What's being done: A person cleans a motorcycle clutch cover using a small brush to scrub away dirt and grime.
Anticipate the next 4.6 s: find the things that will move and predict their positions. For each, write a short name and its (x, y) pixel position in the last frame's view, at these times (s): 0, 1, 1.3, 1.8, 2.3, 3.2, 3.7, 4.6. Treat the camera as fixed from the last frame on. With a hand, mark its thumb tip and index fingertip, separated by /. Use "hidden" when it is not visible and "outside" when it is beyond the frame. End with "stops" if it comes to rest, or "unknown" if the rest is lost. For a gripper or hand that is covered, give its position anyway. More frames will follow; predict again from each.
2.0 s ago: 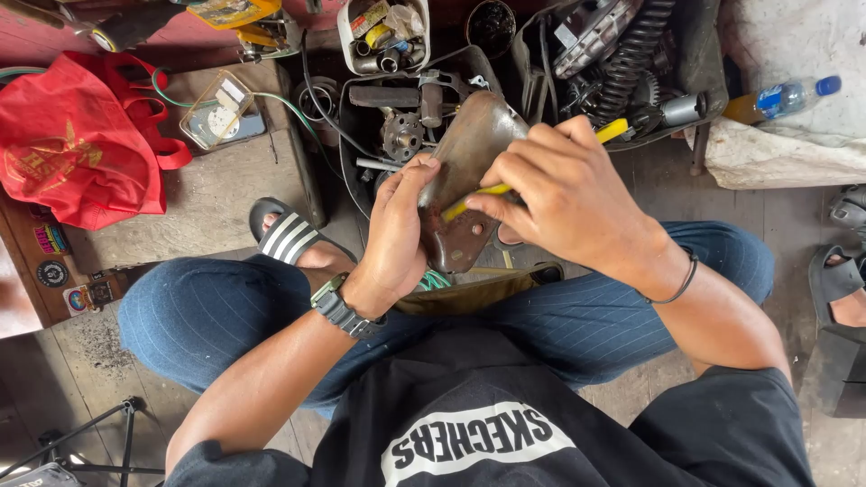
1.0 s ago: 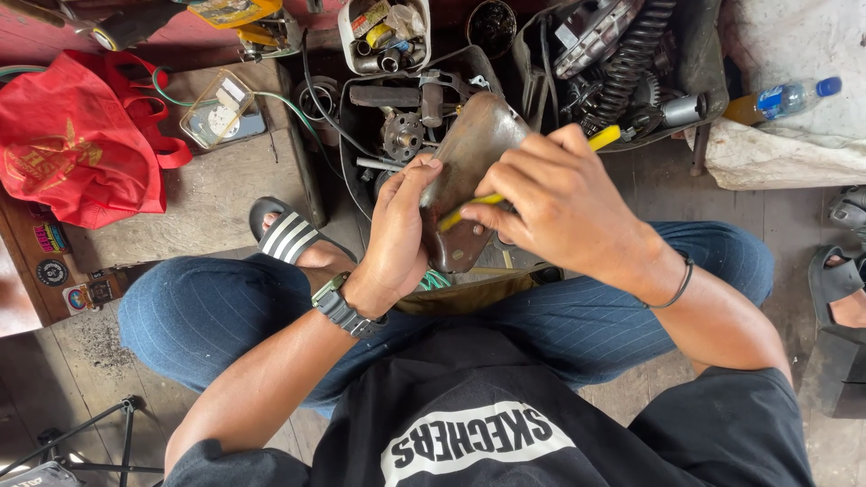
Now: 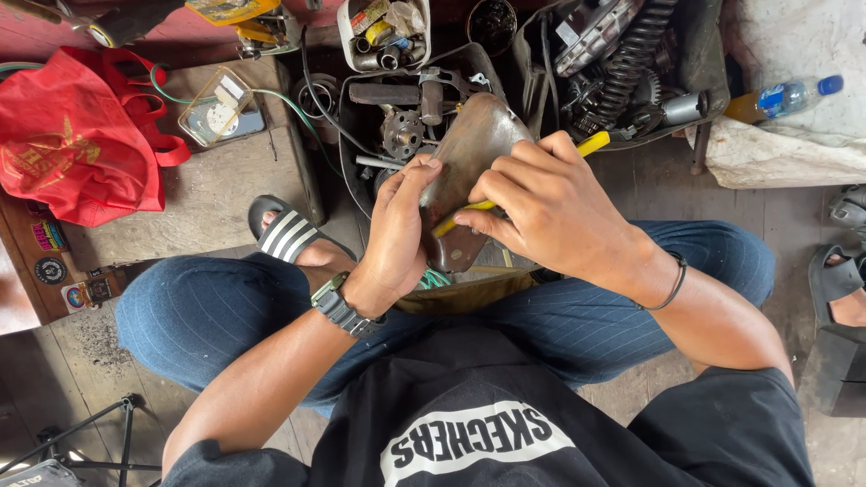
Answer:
small yellow brush: (520, 185) (526, 173) (531, 167) (534, 165) (530, 168) (536, 168) (531, 174) (546, 158)
right hand: (453, 216)/(488, 200) (457, 200)/(495, 191) (464, 193)/(498, 182) (465, 190)/(503, 181) (462, 194)/(497, 183) (462, 196)/(499, 184) (459, 204)/(497, 192) (473, 189)/(509, 174)

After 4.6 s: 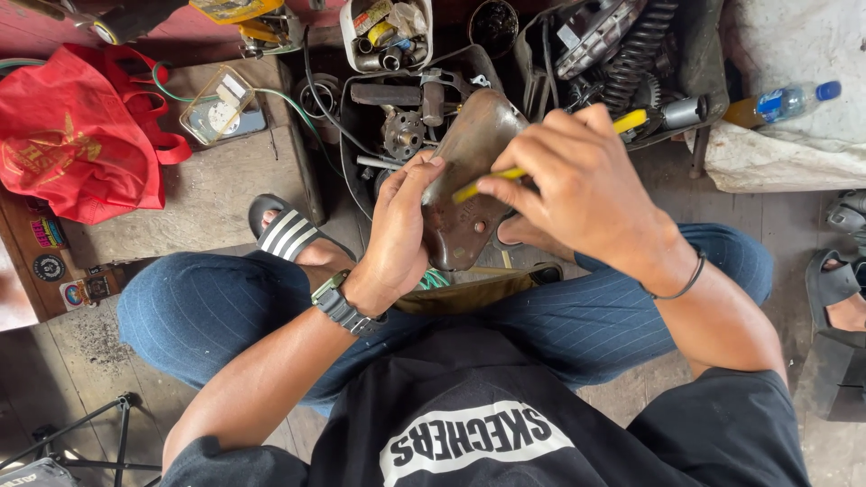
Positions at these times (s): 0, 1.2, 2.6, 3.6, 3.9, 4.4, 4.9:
metal motorcycle cover: (470, 165) (467, 162) (484, 151) (465, 118) (466, 132) (469, 176) (483, 231)
small yellow brush: (548, 158) (549, 162) (568, 156) (563, 78) (563, 90) (574, 151) (600, 207)
left hand: (441, 160)/(443, 179) (437, 156)/(436, 180) (443, 134)/(446, 144) (406, 105)/(442, 102) (400, 122)/(450, 121) (396, 192)/(408, 153) (379, 259)/(438, 189)
right hand: (474, 189)/(511, 174) (473, 194)/(509, 174) (511, 147)/(538, 145) (527, 105)/(535, 48) (533, 120)/(540, 63) (565, 170)/(577, 142) (599, 228)/(608, 193)

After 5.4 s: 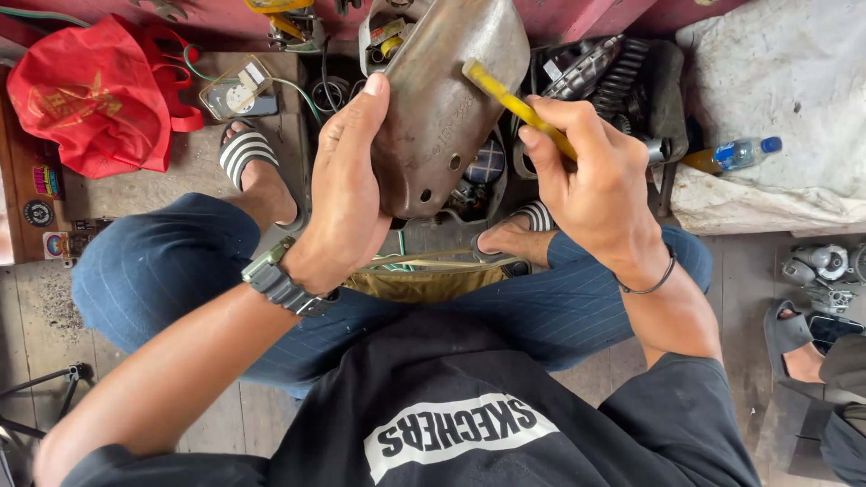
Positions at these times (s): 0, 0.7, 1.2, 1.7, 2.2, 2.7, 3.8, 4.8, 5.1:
metal motorcycle cover: (445, 103) (426, 54) (424, 48) (419, 55) (417, 73) (425, 65) (447, 71) (463, 81) (475, 85)
small yellow brush: (533, 119) (475, 145) (484, 140) (486, 128) (489, 116) (492, 129) (533, 47) (546, 15) (574, 20)
left hand: (376, 85)/(429, 75) (357, 41)/(375, 104) (367, 45)/(373, 107) (363, 60)/(347, 117) (366, 69)/(362, 124) (373, 63)/(368, 120) (355, 23)/(440, 62) (407, 74)/(444, 135) (460, 145)/(453, 139)
right hand: (530, 132)/(540, 104) (460, 167)/(470, 131) (464, 167)/(488, 126) (480, 138)/(487, 116) (485, 126)/(496, 106) (483, 138)/(495, 114) (507, 96)/(506, 60) (524, 45)/(532, 4) (527, 77)/(548, 20)

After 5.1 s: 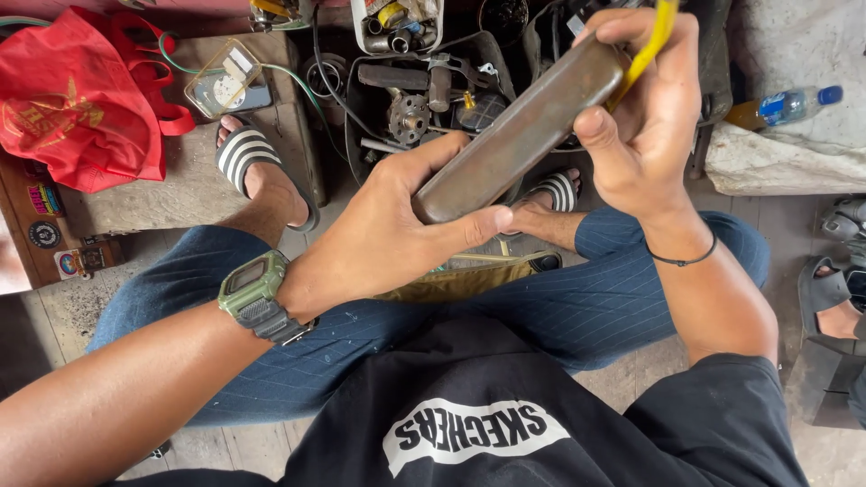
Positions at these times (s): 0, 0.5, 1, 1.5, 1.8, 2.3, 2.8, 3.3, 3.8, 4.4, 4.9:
metal motorcycle cover: (521, 131) (517, 142) (491, 187) (432, 166) (445, 169) (471, 184) (475, 202) (481, 205) (481, 207) (482, 199) (482, 176)
small yellow brush: (652, 43) (642, 59) (599, 109) (529, 177) (521, 196) (591, 142) (573, 169) (602, 150) (598, 156) (592, 172) (599, 166)
left hand: (509, 215)/(494, 193) (503, 229)/(497, 142) (478, 143)/(505, 198) (450, 166)/(435, 170) (467, 154)/(425, 168) (476, 153)/(439, 184) (480, 169)/(449, 198) (496, 176)/(462, 202) (498, 178)/(466, 198) (492, 169)/(455, 196) (484, 148)/(454, 179)
right hand: (589, 122)/(611, 35) (574, 129)/(599, 54) (547, 174)/(552, 110) (516, 200)/(522, 151) (506, 212)/(517, 180) (562, 160)/(584, 131) (524, 202)/(580, 165) (560, 178)/(616, 141) (553, 185)/(603, 144) (530, 195)/(564, 180) (560, 170)/(576, 137)

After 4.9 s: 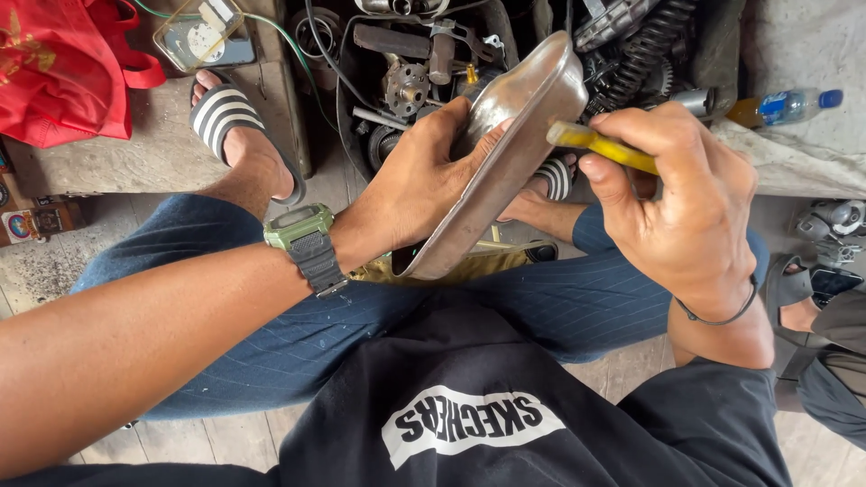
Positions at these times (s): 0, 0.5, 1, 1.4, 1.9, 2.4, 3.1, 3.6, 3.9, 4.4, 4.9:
small yellow brush: (633, 157) (617, 148) (579, 192) (585, 196) (571, 218) (546, 229) (608, 160) (598, 162) (549, 216) (544, 212) (549, 206)
left hand: (505, 126)/(465, 158) (513, 141)/(473, 161) (510, 145)/(472, 158) (511, 150)/(470, 155) (506, 163)/(468, 161) (508, 167)/(477, 161) (519, 152)/(482, 153) (521, 148)/(480, 150) (510, 159)/(473, 160) (504, 156)/(468, 160) (513, 156)/(481, 155)
right hand: (590, 158)/(610, 122) (595, 148)/(609, 135) (545, 194)/(573, 194) (547, 200)/(579, 200) (528, 224)/(563, 221) (514, 231)/(530, 223) (571, 154)/(586, 145) (564, 158)/(581, 148) (514, 220)/(528, 210) (504, 220)/(529, 211) (508, 215)/(536, 204)

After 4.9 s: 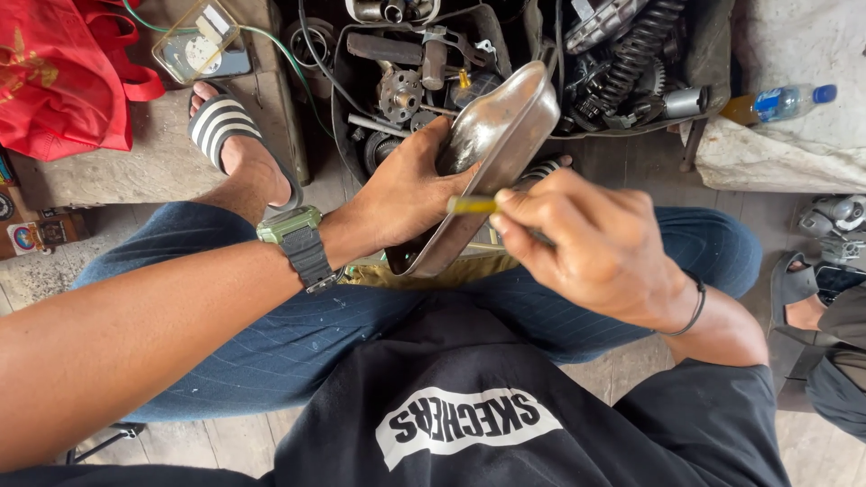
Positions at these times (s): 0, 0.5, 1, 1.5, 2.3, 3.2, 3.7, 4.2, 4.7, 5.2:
metal motorcycle cover: (478, 169) (484, 170) (485, 173) (489, 177) stops
small yellow brush: (533, 214) (528, 220) (538, 213) (574, 177) (621, 136) (595, 158) (614, 149) (616, 141) (605, 152) (616, 141)
left hand: (499, 165)/(470, 165) (498, 165)/(475, 164) (500, 168)/(470, 170) (503, 172)/(472, 176) (518, 167)/(482, 173) (520, 178)/(480, 184) (524, 179)/(488, 181) stops
right hand: (494, 223)/(521, 211) (488, 231)/(512, 218) (501, 220)/(518, 206) (495, 206)/(531, 191) (535, 169)/(556, 154) (511, 211)/(533, 187) (529, 192)/(548, 175) (534, 179)/(549, 165) (521, 197)/(538, 183) (529, 182)/(549, 167)

